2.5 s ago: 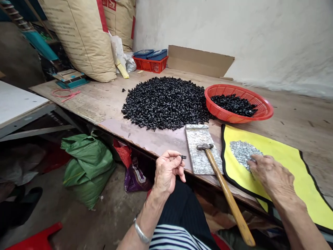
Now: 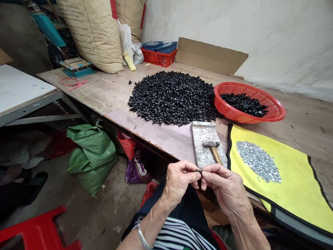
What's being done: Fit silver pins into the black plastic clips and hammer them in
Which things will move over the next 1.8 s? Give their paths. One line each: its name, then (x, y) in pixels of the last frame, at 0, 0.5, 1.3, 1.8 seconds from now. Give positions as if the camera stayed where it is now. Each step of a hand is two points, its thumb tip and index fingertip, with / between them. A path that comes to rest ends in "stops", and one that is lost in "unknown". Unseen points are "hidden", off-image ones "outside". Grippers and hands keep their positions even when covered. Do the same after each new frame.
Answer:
left hand: (202, 173)/(200, 172) (210, 175)/(205, 172) (207, 172)/(204, 173) (208, 172)/(205, 171)
right hand: (203, 173)/(203, 172) (207, 172)/(210, 175) (205, 170)/(208, 174) (207, 169)/(209, 172)

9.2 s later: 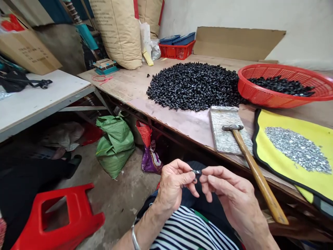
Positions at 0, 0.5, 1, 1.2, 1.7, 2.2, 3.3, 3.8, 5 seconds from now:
wooden-handled hammer: (248, 156) (248, 156) (248, 156) (248, 156) (248, 156) (246, 149) (245, 146) (246, 144) (253, 138)
black plastic clip: (197, 172) (194, 167) (208, 167) (209, 168) (210, 152) (217, 128) (214, 128) stops
small silver pin: (198, 172) (195, 167) (210, 167) (211, 168) (211, 152) (218, 128) (216, 128) stops
left hand: (197, 173)/(191, 173) (195, 167)/(189, 168) (208, 167)/(204, 166) (208, 169)/(205, 168) (210, 154)/(206, 155) (216, 130)/(215, 128) (212, 131)/(213, 129) stops
right hand: (208, 176)/(203, 173) (259, 168)/(256, 165) (226, 171)/(221, 164) (221, 170)/(215, 163) (260, 162)/(261, 158) (245, 152)/(248, 153) (245, 149)/(241, 141) (247, 146)/(244, 136) (253, 144)/(253, 127)

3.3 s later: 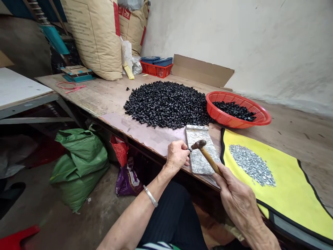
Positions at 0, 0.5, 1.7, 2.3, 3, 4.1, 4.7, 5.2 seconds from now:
wooden-handled hammer: (216, 169) (216, 167) (221, 163) (211, 168) (209, 170) (220, 171) stops
black plastic clip: (189, 149) (189, 149) (189, 150) (189, 150) (189, 151) (186, 155) (184, 189) (182, 198)
small silver pin: (190, 149) (190, 149) (191, 150) hidden hidden (188, 155) (186, 189) hidden
left hand: (188, 152)/(188, 150) (188, 152)/(188, 151) (188, 152)/(187, 151) (188, 153)/(187, 151) (189, 153)/(187, 151) (186, 159)/(182, 158) (181, 193)/(178, 198) (177, 199)/(178, 206)
right hand: (216, 173)/(212, 163) (217, 170)/(214, 159) (222, 170)/(220, 152) (217, 173)/(212, 157) (219, 175)/(214, 157) (220, 171)/(215, 166) (188, 185)/(179, 183) (185, 196)/(184, 201)

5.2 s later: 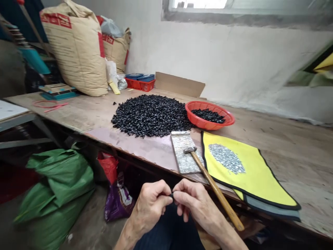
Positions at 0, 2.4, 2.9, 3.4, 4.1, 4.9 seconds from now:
black plastic clip: hidden (160, 139) (170, 168) (184, 178) (195, 188) (183, 181)
left hand: (169, 197)/(169, 203) (160, 137)/(160, 137) (169, 163)/(168, 167) (186, 178)/(182, 179) (197, 188)/(192, 189) (183, 181)/(179, 182)

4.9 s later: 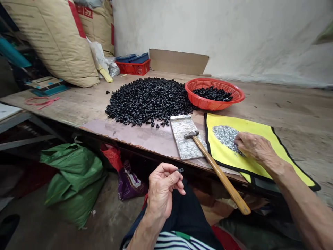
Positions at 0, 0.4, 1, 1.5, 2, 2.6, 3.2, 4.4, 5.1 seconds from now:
black plastic clip: (181, 170) (181, 173) (180, 176) (177, 177) (179, 180) (178, 180) (184, 178) (181, 185) (176, 182)
left hand: (181, 170)/(177, 171) (181, 174)/(177, 174) (181, 178)/(177, 177) (179, 178)/(176, 179) (180, 181)/(178, 181) (181, 183)/(179, 183) (186, 178)/(183, 179) (181, 184)/(179, 184) (176, 182)/(174, 183)
right hand: (239, 139)/(237, 143) (238, 149)/(236, 149) (186, 174)/(186, 172) (179, 175)/(181, 174) (179, 179)/(182, 180) (179, 180)/(183, 183) (184, 177)/(189, 181) (181, 181)/(185, 185) (176, 177)/(178, 182)

